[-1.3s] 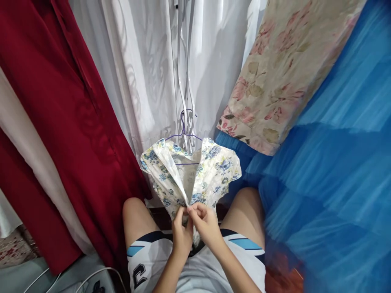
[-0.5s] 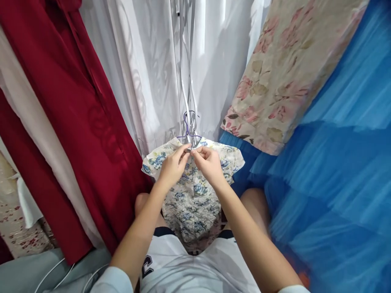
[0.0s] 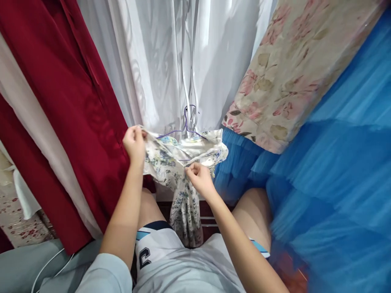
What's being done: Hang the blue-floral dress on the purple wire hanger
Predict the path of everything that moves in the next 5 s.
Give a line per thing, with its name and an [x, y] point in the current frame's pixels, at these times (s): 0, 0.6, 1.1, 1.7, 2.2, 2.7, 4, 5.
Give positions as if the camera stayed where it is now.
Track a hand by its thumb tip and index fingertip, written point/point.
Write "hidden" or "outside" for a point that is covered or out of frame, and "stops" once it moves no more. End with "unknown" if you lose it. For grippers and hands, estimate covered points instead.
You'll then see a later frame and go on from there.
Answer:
blue-floral white dress: [185, 173] [201, 187] [203, 208] [209, 214] [228, 198] [199, 185] [190, 187] [197, 182]
purple wire hanger: [185, 136] [185, 136] [185, 136] [185, 136] [185, 136] [185, 136] [185, 136] [207, 130]
left hand: [140, 129]/[143, 130] [170, 173]/[170, 176] [206, 177]/[209, 175] [213, 184]/[204, 168] [215, 214]/[210, 216] [175, 177]/[168, 183] [162, 137]/[162, 136] [160, 146]/[171, 150]
right hand: [186, 169]/[189, 174] [201, 194]/[204, 199] [203, 189]/[203, 195] [215, 191]/[210, 187] [248, 166]/[250, 159] [212, 139]/[209, 141] [242, 138]/[240, 143] [234, 158]/[240, 134]

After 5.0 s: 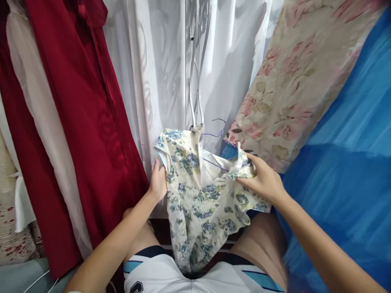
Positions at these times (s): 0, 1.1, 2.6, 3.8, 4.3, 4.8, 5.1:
blue-floral white dress: [202, 199] [196, 201] [203, 203] [230, 203] [226, 249] [186, 206] [187, 206]
purple wire hanger: [213, 148] [206, 161] stops
right hand: [238, 176]/[243, 153] [194, 215]/[196, 221] [208, 169]/[211, 175] [214, 209]/[212, 208] [241, 224]/[243, 227] [214, 179]/[208, 175] [221, 188]/[214, 174]

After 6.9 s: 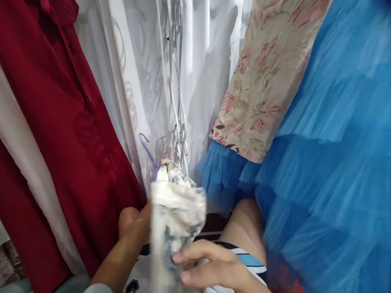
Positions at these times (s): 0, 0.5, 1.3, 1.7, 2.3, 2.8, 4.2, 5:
blue-floral white dress: [176, 224] [174, 211] [173, 200] [179, 193] [179, 191] [179, 191] [175, 182] [191, 228]
right hand: outside/[194, 248] outside/[169, 287] [189, 212]/[196, 225] [190, 218]/[201, 230] [189, 210]/[191, 222] [180, 163]/[178, 170] [179, 190]/[181, 199] [186, 200]/[183, 203]

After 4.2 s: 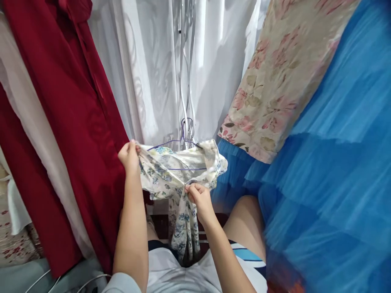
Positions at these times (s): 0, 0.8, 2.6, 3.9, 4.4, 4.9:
blue-floral white dress: [182, 179] [197, 224] [193, 197] [162, 226] [190, 183] [194, 195]
purple wire hanger: [182, 150] [182, 150] [182, 150] [176, 179] [191, 137] [194, 146]
left hand: [135, 143]/[138, 146] [198, 188]/[198, 175] [169, 147]/[165, 147] unknown
right hand: [185, 187]/[187, 196] [192, 197]/[190, 200] unknown

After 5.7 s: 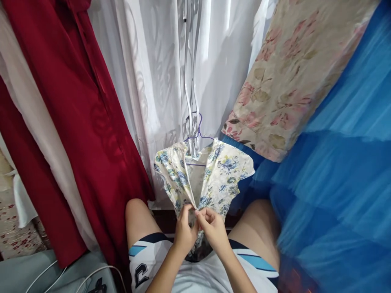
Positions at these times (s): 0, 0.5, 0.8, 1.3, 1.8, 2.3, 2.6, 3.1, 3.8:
blue-floral white dress: [202, 186] [196, 190] [200, 197] [196, 189] [207, 193] [226, 191] [245, 204] [229, 236] [184, 202]
left hand: [196, 220]/[193, 214] [202, 241]/[209, 231] [200, 204]/[202, 197] [184, 143]/[185, 146] [159, 181]/[161, 183] [226, 201]/[230, 189] [211, 196]/[217, 182] [207, 224]/[201, 222] [146, 180]/[147, 181]
right hand: [197, 215]/[202, 225] [206, 160]/[209, 170] [201, 162]/[202, 168] [200, 168]/[202, 173] [208, 194]/[212, 201] [217, 207]/[216, 200] [278, 207]/[273, 202] [240, 218]/[234, 215] [207, 168]/[212, 172]

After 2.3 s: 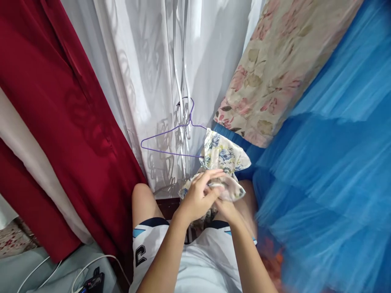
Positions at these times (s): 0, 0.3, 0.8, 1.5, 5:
blue-floral white dress: [217, 175] [235, 186] [219, 216] [176, 188] hidden
left hand: [218, 185]/[221, 173] [203, 181]/[209, 167] [199, 206]/[193, 206] [136, 169]/[137, 170] unknown
right hand: [209, 191]/[208, 184] [264, 186]/[260, 183] [230, 199]/[224, 196] [199, 154]/[204, 158] [234, 248]/[195, 208]

